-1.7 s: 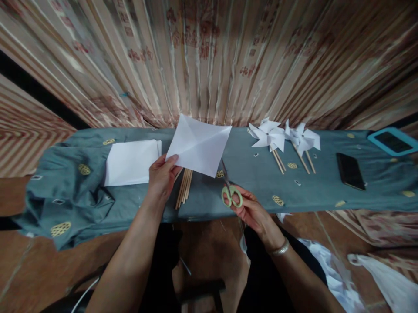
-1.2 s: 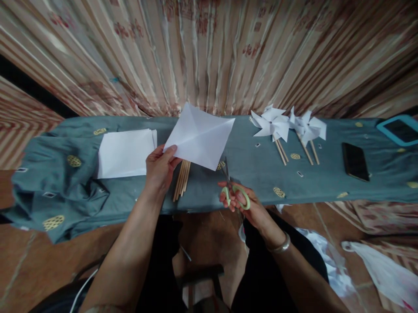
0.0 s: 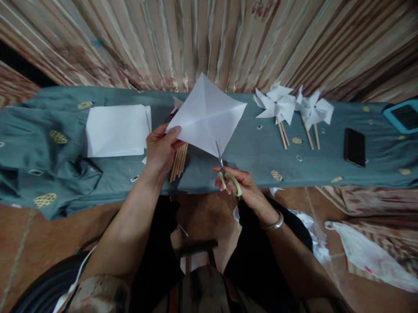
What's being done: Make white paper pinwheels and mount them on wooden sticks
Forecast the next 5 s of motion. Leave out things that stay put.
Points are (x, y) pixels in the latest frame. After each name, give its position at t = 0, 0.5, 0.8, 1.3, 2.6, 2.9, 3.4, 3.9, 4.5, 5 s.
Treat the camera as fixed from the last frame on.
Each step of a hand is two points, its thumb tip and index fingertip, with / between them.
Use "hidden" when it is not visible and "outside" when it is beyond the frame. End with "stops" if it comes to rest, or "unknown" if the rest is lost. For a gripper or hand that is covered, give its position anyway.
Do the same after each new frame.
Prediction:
creased white paper square: (207, 116) (208, 116) (207, 116) (205, 117) (207, 124) (212, 130) (213, 130) (214, 131) (215, 129) (218, 134)
left hand: (182, 125)/(176, 125) (181, 127)/(177, 125) (180, 127)/(176, 125) (180, 126)/(176, 126) (184, 131)/(180, 129) (188, 135)/(184, 131) (189, 135)/(183, 131) (190, 136)/(184, 132) (192, 136)/(185, 132) (195, 138)/(188, 134)

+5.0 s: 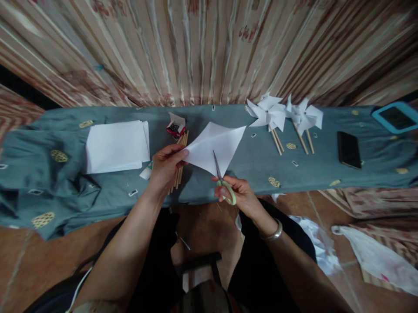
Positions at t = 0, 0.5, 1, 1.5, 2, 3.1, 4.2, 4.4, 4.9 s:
creased white paper square: (212, 146) (215, 150) (212, 143) (218, 149) (218, 151) (217, 150) (206, 165) (214, 178) (235, 153)
scissors with pale green handles: (221, 178) (222, 179) (221, 179) (226, 178) (225, 178) (224, 178) (280, 160) (257, 170) (264, 157)
left hand: (190, 151)/(184, 147) (192, 153)/(188, 150) (190, 151)/(186, 148) (197, 156)/(192, 152) (196, 155)/(191, 153) (195, 155)/(190, 152) (191, 155)/(188, 151) (202, 164)/(201, 156) (202, 160)/(204, 149)
right hand: (217, 189)/(211, 184) (219, 187)/(215, 189) (217, 189)/(211, 184) (220, 184)/(215, 188) (218, 185)/(214, 189) (215, 187)/(214, 189) (257, 174)/(266, 156) (243, 181)/(254, 157) (246, 165)/(253, 153)

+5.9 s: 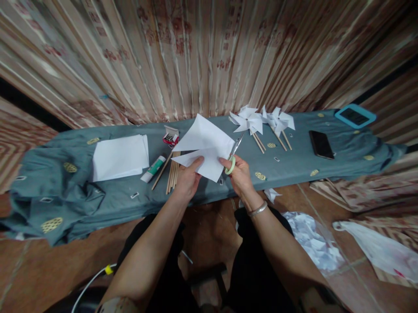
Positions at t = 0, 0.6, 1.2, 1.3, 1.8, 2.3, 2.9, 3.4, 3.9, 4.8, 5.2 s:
creased white paper square: (204, 146) (183, 136) (188, 138) (188, 138) (190, 137) (188, 136) (188, 136) (192, 139) (193, 139) (197, 142) (199, 143)
scissors with pale green handles: (233, 156) (216, 181) (210, 181) (210, 182) (209, 182) (208, 181) (208, 181) (209, 180) (210, 180) stops
left hand: (207, 158)/(201, 152) (190, 146)/(181, 142) (195, 150)/(187, 146) (195, 151)/(187, 147) (195, 152)/(186, 141) (194, 151)/(184, 139) (193, 151)/(184, 140) (197, 153)/(185, 138) (199, 154)/(188, 141) (201, 156)/(192, 144) (202, 158)/(193, 147)
right hand: (219, 159)/(223, 157) (208, 188)/(205, 185) (202, 188)/(200, 190) (202, 188)/(200, 189) (201, 192)/(201, 189) (200, 194)/(200, 190) (199, 195)/(201, 190) (200, 194)/(201, 189) (199, 193)/(201, 189) (200, 190)/(203, 188) (200, 189)/(203, 187)

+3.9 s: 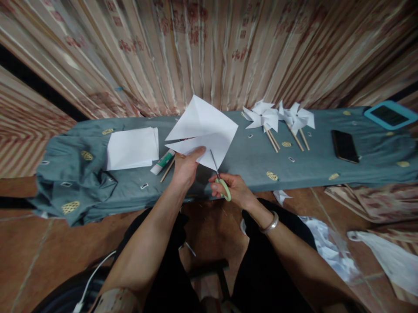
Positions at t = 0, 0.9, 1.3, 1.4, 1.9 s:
creased white paper square: (204, 133) (208, 136) (210, 137) stops
left hand: (209, 148)/(198, 135) (212, 151)/(202, 138) (212, 152)/(204, 141) (213, 153)/(204, 141) (214, 154)/(206, 143)

